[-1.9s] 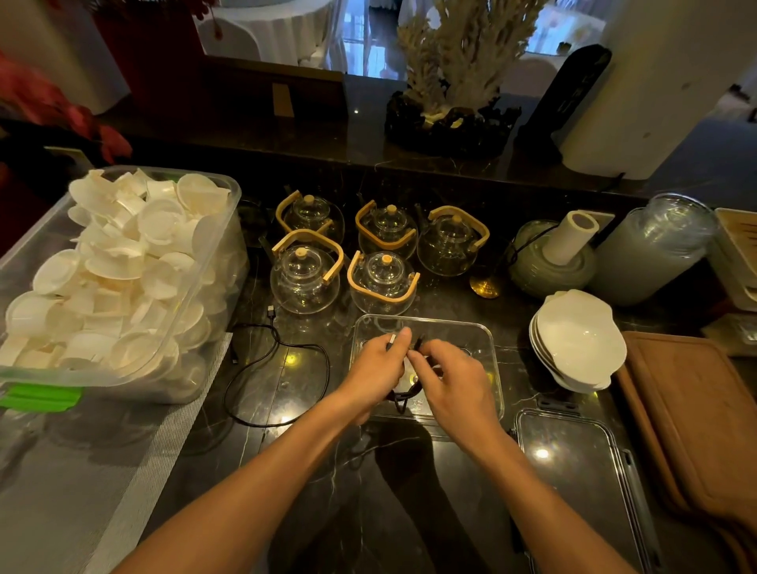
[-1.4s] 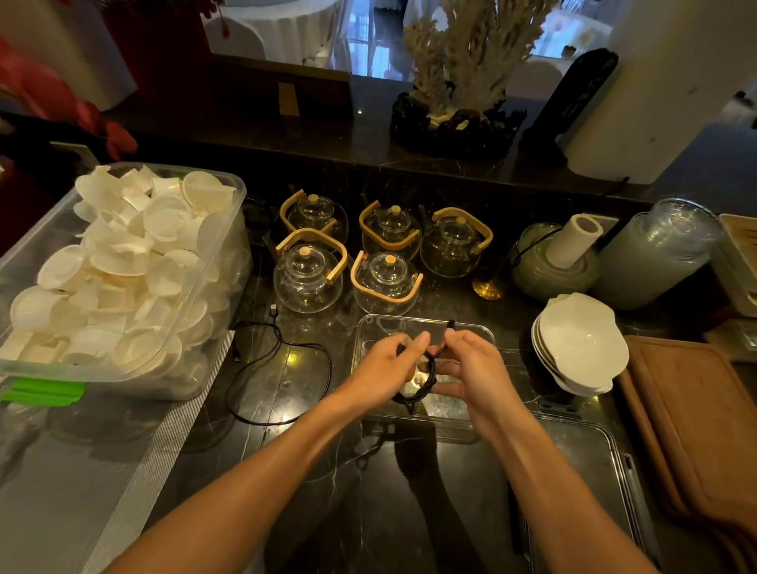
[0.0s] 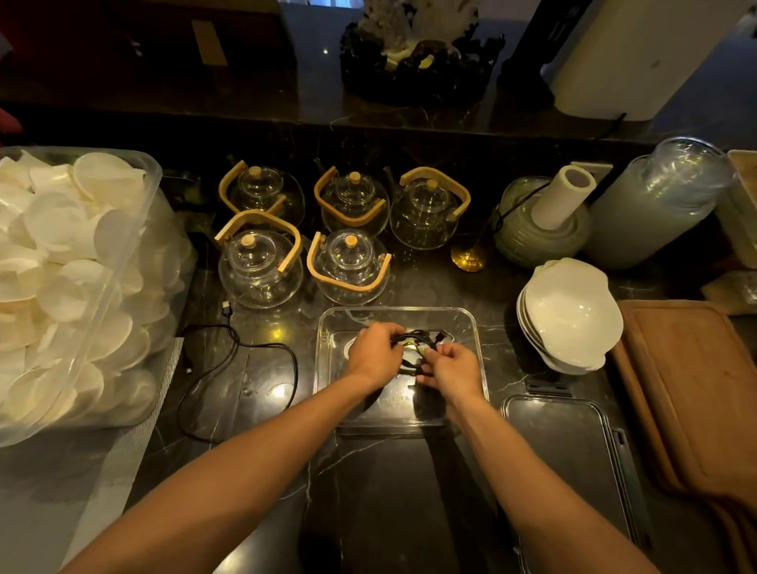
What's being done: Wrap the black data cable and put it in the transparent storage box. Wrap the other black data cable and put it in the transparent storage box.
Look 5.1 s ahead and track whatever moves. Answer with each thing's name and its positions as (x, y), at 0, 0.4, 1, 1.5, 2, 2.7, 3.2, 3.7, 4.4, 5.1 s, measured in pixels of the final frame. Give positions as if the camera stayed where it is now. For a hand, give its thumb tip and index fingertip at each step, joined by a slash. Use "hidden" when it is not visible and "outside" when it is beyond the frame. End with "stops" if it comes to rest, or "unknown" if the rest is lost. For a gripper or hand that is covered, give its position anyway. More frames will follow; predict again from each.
black data cable: (235, 375) (235, 375) (235, 375) (235, 375) (232, 392) (266, 410) (320, 450) (364, 455) (392, 413) (404, 409)
left hand: (399, 345)/(404, 330) (390, 355)/(400, 337) (307, 331)/(311, 318) (226, 430)/(205, 403) (216, 425)/(205, 411) (240, 366)/(287, 378) (331, 314)/(360, 315) (395, 320)/(443, 316) (399, 339)/(449, 404) (371, 288)/(423, 320)
right hand: (428, 353)/(430, 355) (434, 362)/(437, 350) (345, 349)/(340, 337) (256, 375)/(256, 355) (256, 357)/(256, 356) (269, 384)/(261, 397) (354, 401)/(351, 435) (384, 424)/(397, 457) (416, 325)/(420, 351) (380, 364)/(373, 375)

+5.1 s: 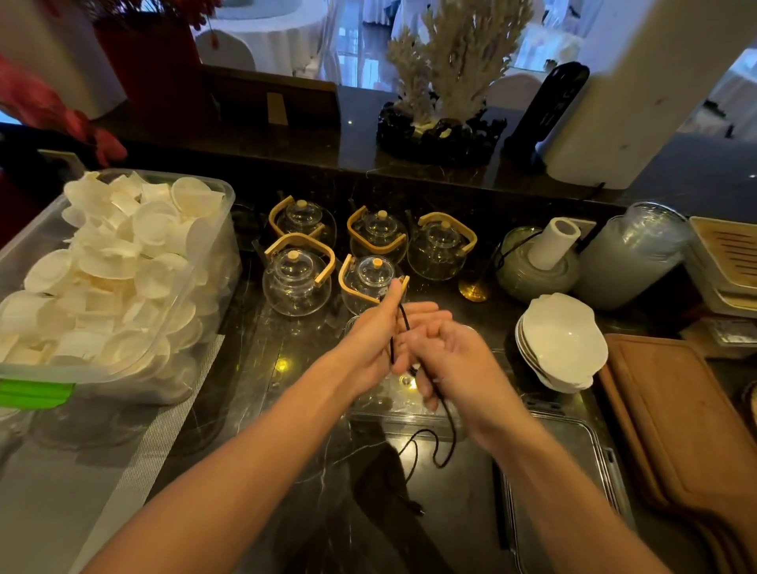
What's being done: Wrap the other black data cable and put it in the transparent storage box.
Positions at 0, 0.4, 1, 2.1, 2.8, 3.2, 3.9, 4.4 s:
black data cable: (421, 385) (407, 355) (422, 354) (399, 356) (403, 356) (408, 356) (409, 366) (411, 370)
left hand: (401, 284)/(439, 314) (406, 270)/(443, 277) (418, 317)/(439, 366) (406, 303)/(445, 323) (413, 311)/(440, 327) (407, 305)/(390, 328) (420, 325)/(397, 351) (429, 328)/(417, 353)
right hand: (408, 335)/(401, 347) (412, 369)/(434, 408) (422, 320)/(423, 342) (423, 361)/(435, 374) (401, 380)/(394, 404) (416, 406)/(411, 410) (431, 358)/(410, 371) (432, 363)/(418, 375)

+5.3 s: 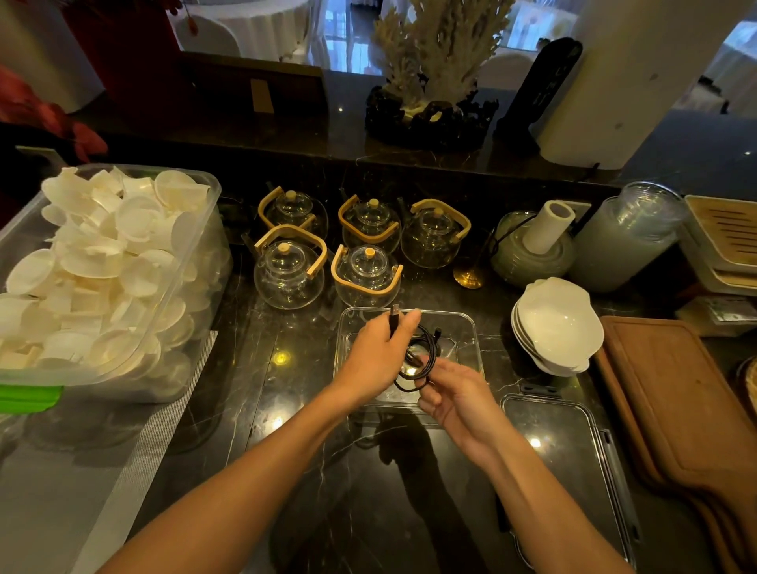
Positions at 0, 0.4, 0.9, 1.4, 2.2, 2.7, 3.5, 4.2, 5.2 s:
black data cable: (413, 357) (405, 354) (402, 357) (398, 359) (399, 351) (404, 358) (403, 351) (394, 382) (398, 387)
left hand: (417, 310)/(403, 343) (405, 307)/(395, 341) (406, 319)/(402, 348) (398, 325)/(391, 355) (403, 313)/(396, 346) (411, 321)/(410, 351) (412, 332)/(407, 330) (390, 377)/(397, 365) (420, 350)/(420, 341)
right hand: (423, 369)/(412, 361) (421, 373)/(413, 365) (413, 369)/(407, 336) (410, 344)/(410, 344) (417, 354)/(410, 359) (415, 343)/(413, 340) (417, 341)/(418, 349) (403, 378)/(414, 364) (440, 353)/(442, 359)

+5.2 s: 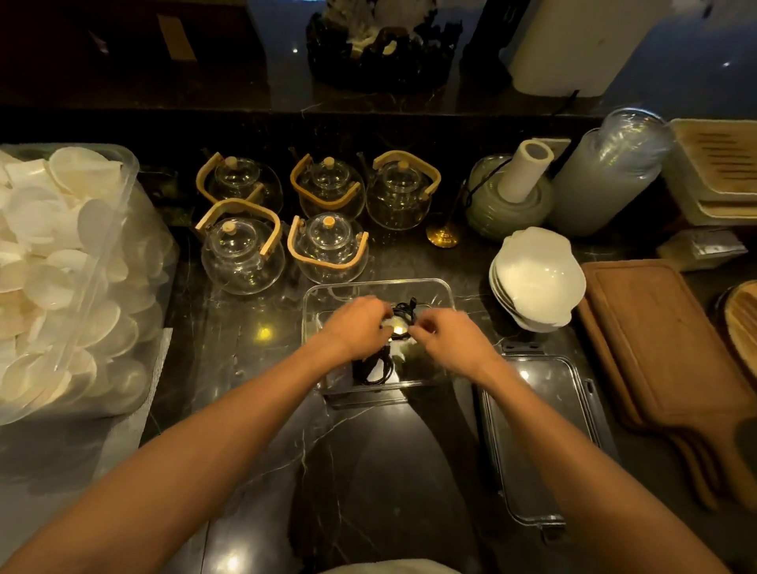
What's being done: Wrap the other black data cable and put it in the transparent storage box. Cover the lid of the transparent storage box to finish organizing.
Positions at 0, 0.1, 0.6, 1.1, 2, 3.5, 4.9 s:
transparent box lid with dark latches: (544, 436) (544, 436) (544, 436) (548, 438) (551, 440) (413, 332) (384, 332)
left hand: (395, 325)/(394, 315) (424, 317)/(422, 300) (535, 432)/(548, 409) (478, 469)/(523, 447) (499, 457)/(503, 453) (328, 318)/(326, 308) (306, 315)/(307, 324)
right hand: (415, 327)/(418, 332) (450, 316)/(451, 315) (553, 453)/(575, 411) (517, 526)/(546, 483) (527, 537)/(549, 513) (494, 283)/(490, 296) (466, 302)/(459, 328)

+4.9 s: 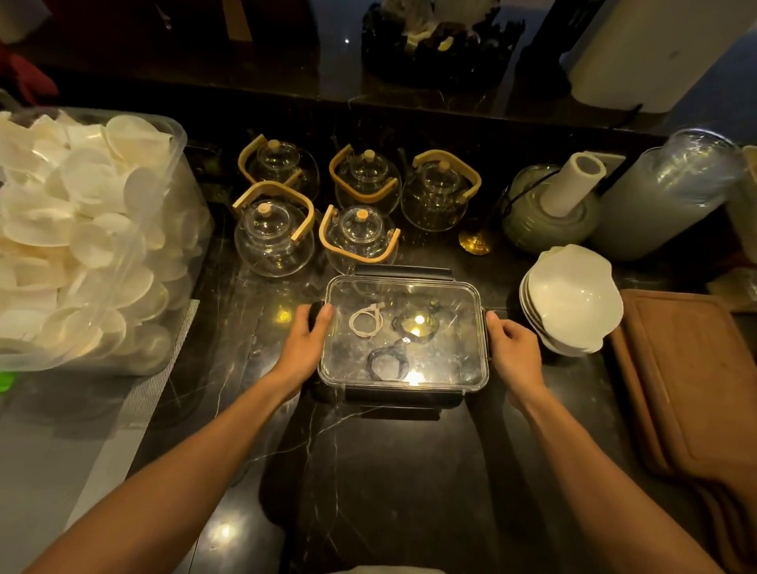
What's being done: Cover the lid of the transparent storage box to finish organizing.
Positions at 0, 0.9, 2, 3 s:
left hand: (327, 305)/(327, 314) (384, 367)/(334, 295) (383, 399)/(339, 298) (387, 329)/(382, 292)
right hand: (492, 313)/(480, 339) (442, 299)/(452, 267) (422, 295)/(433, 277) (431, 340)/(437, 310)

